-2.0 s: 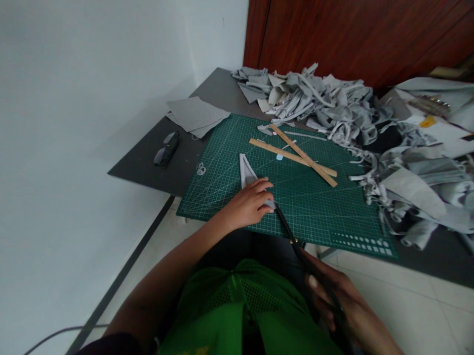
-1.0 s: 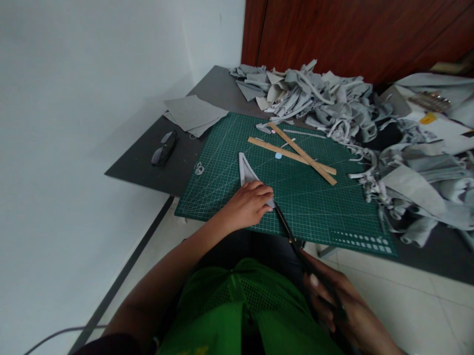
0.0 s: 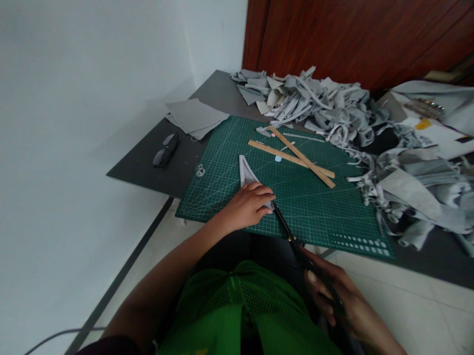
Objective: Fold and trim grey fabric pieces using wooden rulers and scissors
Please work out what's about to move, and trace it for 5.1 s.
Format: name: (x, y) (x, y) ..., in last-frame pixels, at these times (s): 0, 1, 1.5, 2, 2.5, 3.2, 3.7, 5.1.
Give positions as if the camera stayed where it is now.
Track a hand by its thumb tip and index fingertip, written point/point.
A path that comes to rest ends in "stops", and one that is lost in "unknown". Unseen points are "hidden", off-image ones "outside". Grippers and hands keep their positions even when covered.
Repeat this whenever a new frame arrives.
black scissors: (301, 254) (300, 255) (299, 256) (298, 255) (299, 253) (297, 251) (296, 251) (295, 247)
left hand: (270, 211)/(278, 203) (269, 211)/(275, 201) (269, 211)/(275, 200) (269, 211)/(276, 201) (269, 211)/(275, 199) (270, 212)/(269, 201) (270, 212)/(273, 199) (269, 212)/(273, 188)
right hand: (305, 270)/(293, 248) (303, 269)/(291, 245) (303, 268)/(292, 247) (302, 270)/(290, 247) (303, 265)/(292, 243) (302, 262)/(290, 242) (299, 262)/(289, 241) (300, 256)/(288, 236)

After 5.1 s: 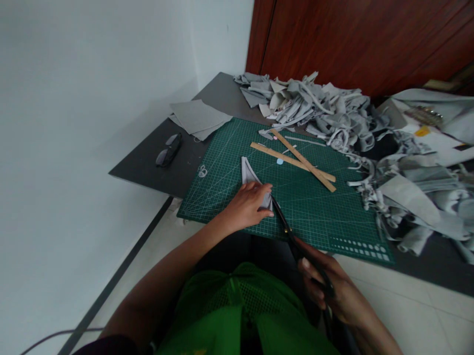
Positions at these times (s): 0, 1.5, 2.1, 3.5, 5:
black scissors: (296, 249) (298, 251) (304, 268) (308, 266) (312, 258)
folded grey fabric piece: (256, 193) (256, 196) (261, 207) (264, 208) (264, 209)
left hand: (271, 214)/(275, 190) (271, 219)/(275, 195) (269, 213)/(276, 209) (277, 204)/(278, 209) (273, 207)/(281, 211)
right hand: (302, 258)/(289, 238) (304, 263)/(292, 241) (309, 290)/(296, 261) (315, 284)/(301, 257) (326, 286)/(311, 255)

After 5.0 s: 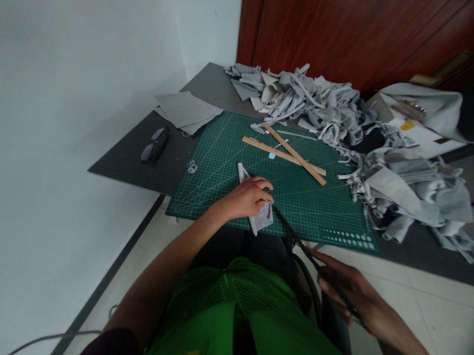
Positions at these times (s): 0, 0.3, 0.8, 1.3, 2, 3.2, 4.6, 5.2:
right hand: (315, 277)/(302, 248) (312, 269)/(300, 242) (309, 266)/(296, 241) (311, 267)/(298, 243) (310, 270)/(297, 245) (306, 267)/(294, 242) stops

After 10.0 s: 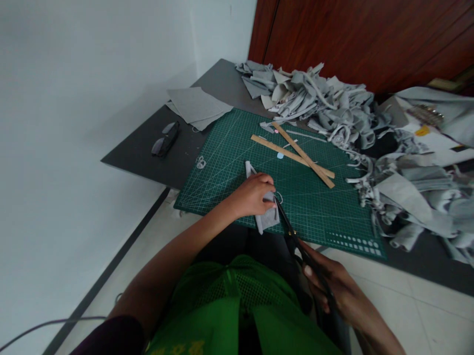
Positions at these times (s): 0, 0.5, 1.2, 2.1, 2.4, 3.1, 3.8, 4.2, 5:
thin grey fabric trimming: (281, 197) (281, 197) (281, 197) (281, 197) (281, 197) (281, 197) (281, 197) (281, 197) (332, 191)
right hand: (306, 264)/(295, 237) (306, 262)/(298, 236) (295, 260)/(297, 232) (301, 261)/(299, 232) (303, 261)/(301, 232) stops

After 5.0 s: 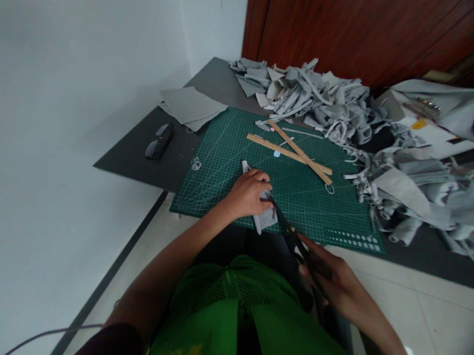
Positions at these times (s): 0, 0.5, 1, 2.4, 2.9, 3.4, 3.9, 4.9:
black scissors: (295, 242) (297, 237) (294, 226) (290, 228) (305, 194) (310, 186) (317, 187) (317, 187)
folded grey fabric piece: (261, 202) (260, 202) (261, 200) (252, 198) (268, 200) (269, 199) (267, 198) (259, 197)
left hand: (271, 205)/(271, 194) (270, 201)/(271, 185) (268, 197)/(262, 189) (250, 192)/(253, 184) (278, 208)/(276, 182) (282, 210)/(278, 183) (271, 216)/(278, 185) (257, 189)/(252, 188)
right hand: (302, 263)/(294, 234) (298, 255)/(292, 229) (301, 236)/(288, 220) (299, 240)/(288, 227) (308, 213)/(307, 197) (322, 205)/(311, 190) (274, 201)/(263, 186) (278, 199)/(265, 192)

